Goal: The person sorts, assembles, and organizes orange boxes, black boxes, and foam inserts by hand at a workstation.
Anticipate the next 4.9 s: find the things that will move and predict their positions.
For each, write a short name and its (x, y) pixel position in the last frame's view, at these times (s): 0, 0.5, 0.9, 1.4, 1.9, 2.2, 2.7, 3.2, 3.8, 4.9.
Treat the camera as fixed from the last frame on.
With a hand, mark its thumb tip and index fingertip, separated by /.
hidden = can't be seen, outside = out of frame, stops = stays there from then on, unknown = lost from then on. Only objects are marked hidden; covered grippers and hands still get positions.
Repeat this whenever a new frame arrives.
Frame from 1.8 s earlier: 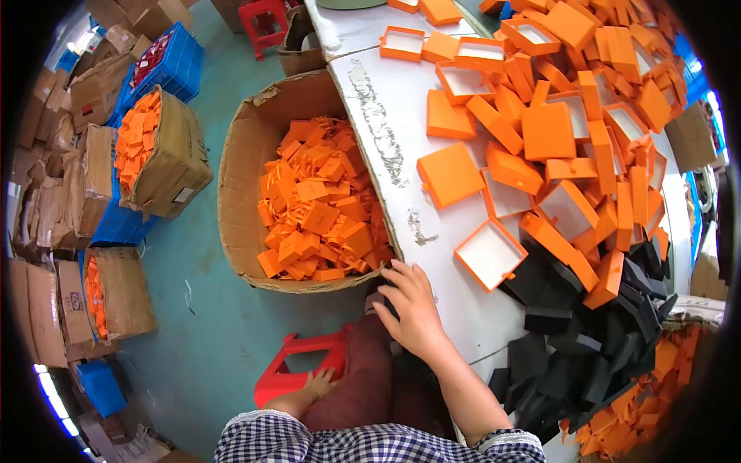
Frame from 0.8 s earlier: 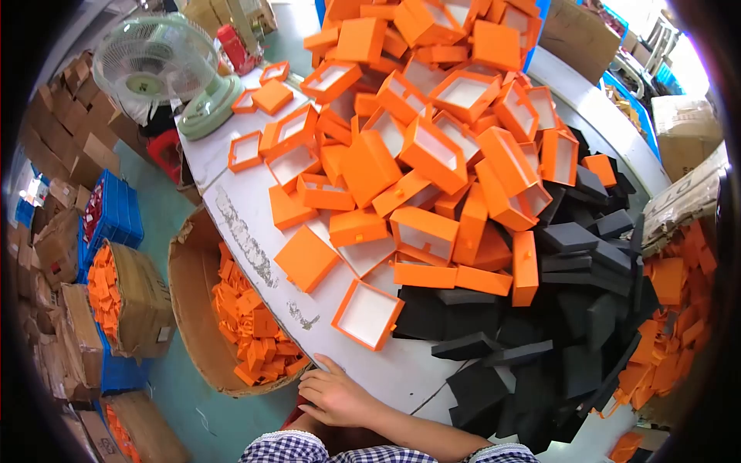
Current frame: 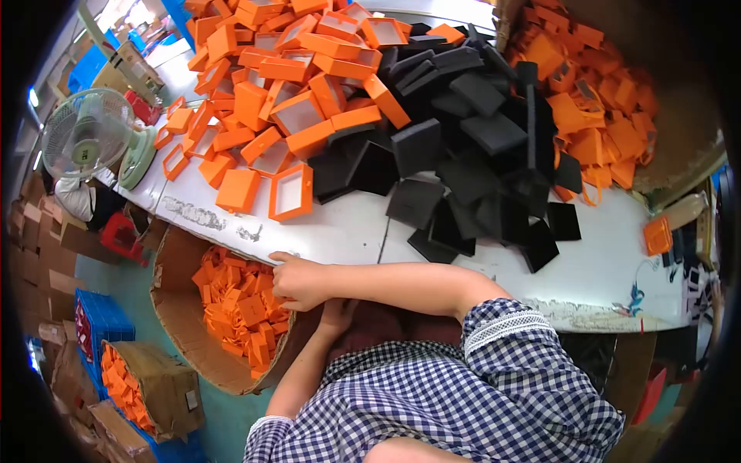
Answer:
orange box tray: (291, 192) (291, 192) (291, 192) (291, 192) (283, 191) (295, 203) (436, 153) (409, 274) (414, 259) (414, 259)
left hand: (356, 301)/(356, 289) (383, 320)/(370, 270) (443, 191)/(471, 165) (334, 198)/(293, 158) (299, 203)/(274, 182) (324, 222)/(297, 195) (428, 178)/(432, 146) (391, 299)/(417, 256) (448, 271)/(486, 211) (388, 303)/(404, 245)
right hand: (289, 305)/(292, 298) (488, 296)/(525, 241) (483, 210)/(511, 174) (649, 171)/(653, 182) (637, 169)/(638, 177) (577, 240)/(610, 204) (447, 180)/(474, 126) (482, 191)/(485, 181) (491, 277)/(505, 221) (477, 218)/(479, 174)

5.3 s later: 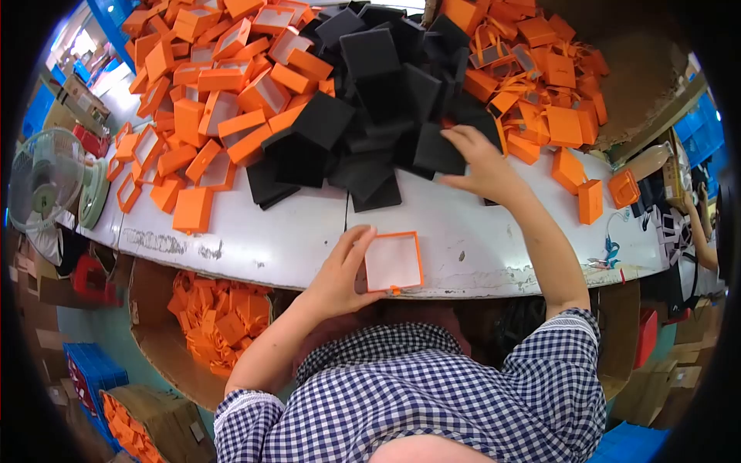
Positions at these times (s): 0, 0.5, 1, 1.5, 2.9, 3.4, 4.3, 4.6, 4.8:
orange box tray: (393, 262) (417, 260) (431, 253) (390, 250) (371, 268) (348, 282) hidden hidden hidden
orange box tray: (192, 210) (192, 210) (192, 210) (192, 210) (192, 210) (192, 210) (250, 237) (381, 262) (391, 262)
black foam insert: (440, 150) (412, 254) (415, 255) (383, 251) (376, 272) hidden hidden hidden hidden
black foam insert: (497, 185) (497, 185) (497, 185) (497, 185) (497, 185) (497, 185) (446, 217) (390, 259) (391, 260)
orange box sleeve with handles: (589, 201) (589, 201) (573, 194) (466, 246) (442, 266) (368, 286) hidden hidden hidden
left hand: (381, 292)/(376, 229) (397, 294)/(403, 230) (395, 288)/(418, 272) (371, 286)/(390, 269) (373, 310)/(368, 231) (373, 340)/(343, 233) (259, 261)/(220, 204) (387, 291)/(359, 217) (390, 286)/(383, 229)
right hand: (444, 181)/(446, 133) (414, 256)/(419, 232) (561, 214)/(590, 191) (483, 284)/(496, 208) (456, 300)/(469, 262) (391, 321)/(394, 273) (447, 254)/(453, 210) (402, 292)/(387, 249) (394, 297)/(385, 246)

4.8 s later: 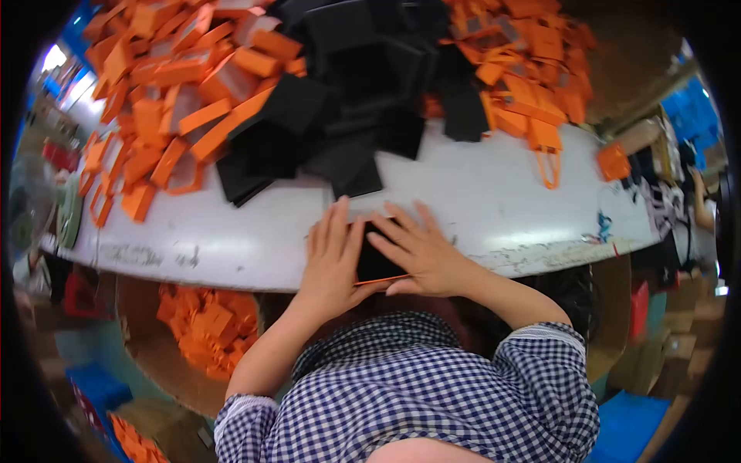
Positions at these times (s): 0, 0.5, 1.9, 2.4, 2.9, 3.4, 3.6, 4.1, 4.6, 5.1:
orange box tray: (380, 255) (378, 249) (343, 244) (382, 277) (342, 303) hidden hidden hidden hidden hidden
orange box tray: (139, 200) (139, 200) (139, 200) (139, 200) (139, 200) (140, 197) (147, 196) (353, 254) (397, 251) (391, 242)
black foam insert: (379, 251) (377, 248) (344, 243) (382, 276) hidden hidden hidden hidden hidden hidden
black foam insert: (401, 133) (401, 133) (401, 133) (401, 133) (401, 133) (404, 141) (432, 173) (386, 241) (394, 250) (388, 243)
orange box sleeve with handles: (544, 135) (545, 133) (464, 227) (448, 256) (344, 299) hidden hidden hidden hidden hidden
left hand: (380, 279)/(368, 220) (384, 289)/(392, 266) (347, 275)/(322, 227) (379, 316)/(374, 234) (363, 343)/(316, 250) (157, 205)/(124, 186) (153, 207)/(131, 183) (377, 290)/(335, 204) (391, 294)/(399, 247) (372, 278)/(375, 260)
right hand: (386, 290)/(372, 237) (535, 144)/(560, 135) (464, 206)/(465, 197) (469, 293)/(487, 255) (380, 331)/(376, 293) (407, 164)/(411, 118) (435, 202)/(443, 152) (393, 282)/(382, 224) (423, 259)/(417, 201) (518, 100)/(542, 91)

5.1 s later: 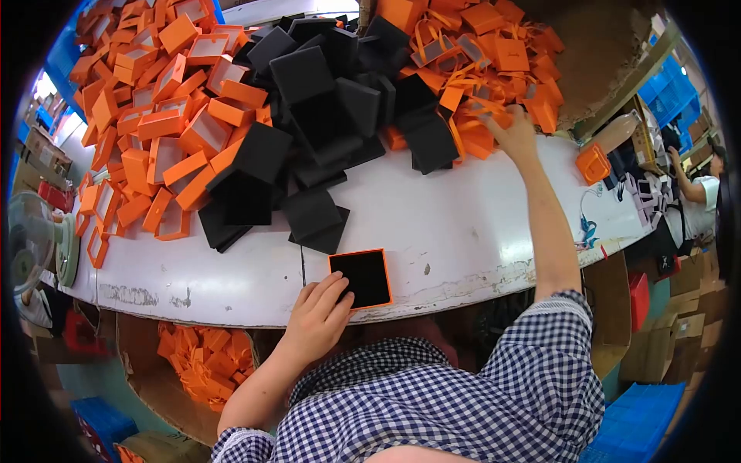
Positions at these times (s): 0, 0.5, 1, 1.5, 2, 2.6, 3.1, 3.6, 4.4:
orange box tray: (360, 279) (361, 279) (349, 295) (359, 317) (340, 340) hidden hidden hidden hidden
orange box tray: (173, 220) (173, 220) (173, 220) (173, 220) (173, 220) (175, 217) (289, 299) (375, 305) (373, 290)
black foam insert: (360, 279) (360, 278) (350, 293) (360, 315) hidden hidden hidden hidden hidden
black foam insert: (310, 214) (310, 214) (310, 214) (310, 214) (310, 214) (313, 201) (376, 224) (374, 292) (373, 290)
orange box sleeve with handles: (477, 137) (452, 248) (445, 252) (422, 280) (353, 330) hidden hidden hidden hidden
left hand: (347, 312)/(348, 296) (356, 321)/(349, 299) (355, 319)/(334, 279) (366, 351)/(340, 273) (369, 378)/(323, 283) (194, 229)/(171, 222) (295, 329)/(259, 276) (365, 331)/(360, 276) (368, 329)/(379, 306)
right hand: (484, 121)/(508, 107) (456, 282)/(475, 243) (435, 238)/(438, 237) (438, 319)/(453, 278) (369, 361)/(364, 318) (327, 219)/(320, 190) (392, 209)/(384, 192) (385, 284)/(376, 262) (416, 306)/(411, 263)

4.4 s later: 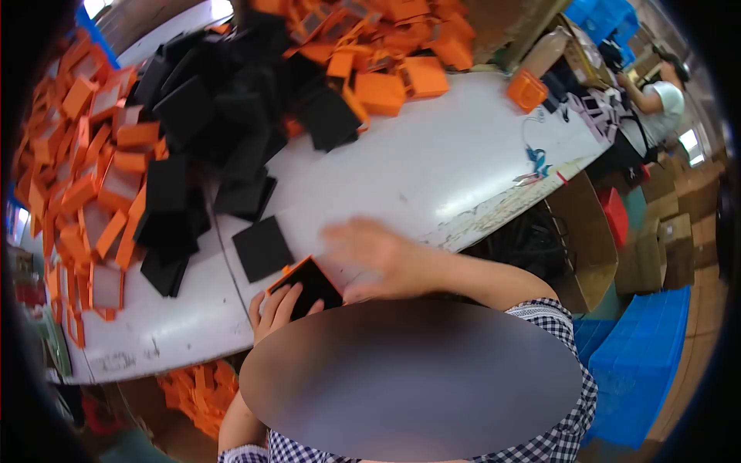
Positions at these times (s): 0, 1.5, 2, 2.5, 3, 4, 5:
orange box tray: (307, 289) (298, 290) (295, 292) (297, 291) (296, 289) (299, 285) (287, 284)
black foam insert: (307, 289) (302, 288) (299, 290) (301, 288) (301, 288) (303, 284) (293, 281)
orange box sleeve with handles: (425, 76) (425, 76) (425, 76) (425, 76) (425, 76) (425, 76) (386, 208)
left hand: (316, 330)/(318, 305) (314, 328)/(310, 294) (306, 325)/(304, 310) (305, 326)/(305, 311) (307, 327)/(299, 304) (313, 330)/(309, 284) (312, 326)/(304, 283)
right hand: (352, 296)/(329, 252) (388, 183)/(418, 168) (337, 316)/(310, 289) (332, 311)/(301, 279) (339, 303)/(311, 271) (343, 297)/(334, 292) (354, 224)/(336, 192)

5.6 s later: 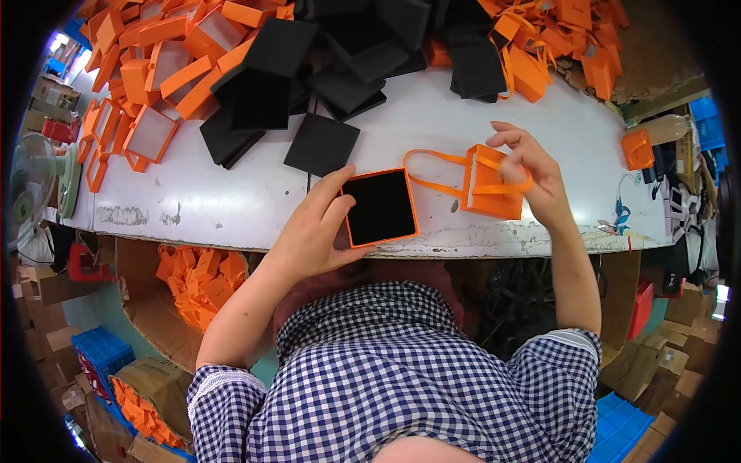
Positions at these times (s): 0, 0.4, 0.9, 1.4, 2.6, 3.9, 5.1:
orange box tray: (380, 207) (394, 230) (383, 277) hidden hidden hidden hidden
orange box tray: (96, 169) (96, 169) (96, 169) (96, 169) (238, 232) (355, 205) (298, 219)
black foam insert: (380, 207) (394, 230) hidden hidden hidden hidden hidden
black foam insert: (322, 146) (322, 146) (322, 146) (315, 145) (371, 154) (356, 206) (301, 218)
orange box sleeve with handles: (494, 182) (480, 209) (399, 273) hidden hidden hidden hidden
orange box sleeve with handles: (528, 73) (528, 73) (528, 73) (528, 73) (528, 73) (526, 79) (467, 193)
left hand: (365, 248)/(352, 203) (379, 279)/(368, 206) (389, 332)/(384, 198) (148, 239)/(104, 203) (254, 268)/(207, 195) (347, 244)/(340, 224) (299, 253)/(287, 213)
right hand: (501, 172)/(504, 163) (498, 251)/(518, 213) (427, 315)/(441, 255) (312, 198)/(304, 139) (383, 132)/(391, 120) (522, 108)/(539, 67) (498, 172)/(502, 166)

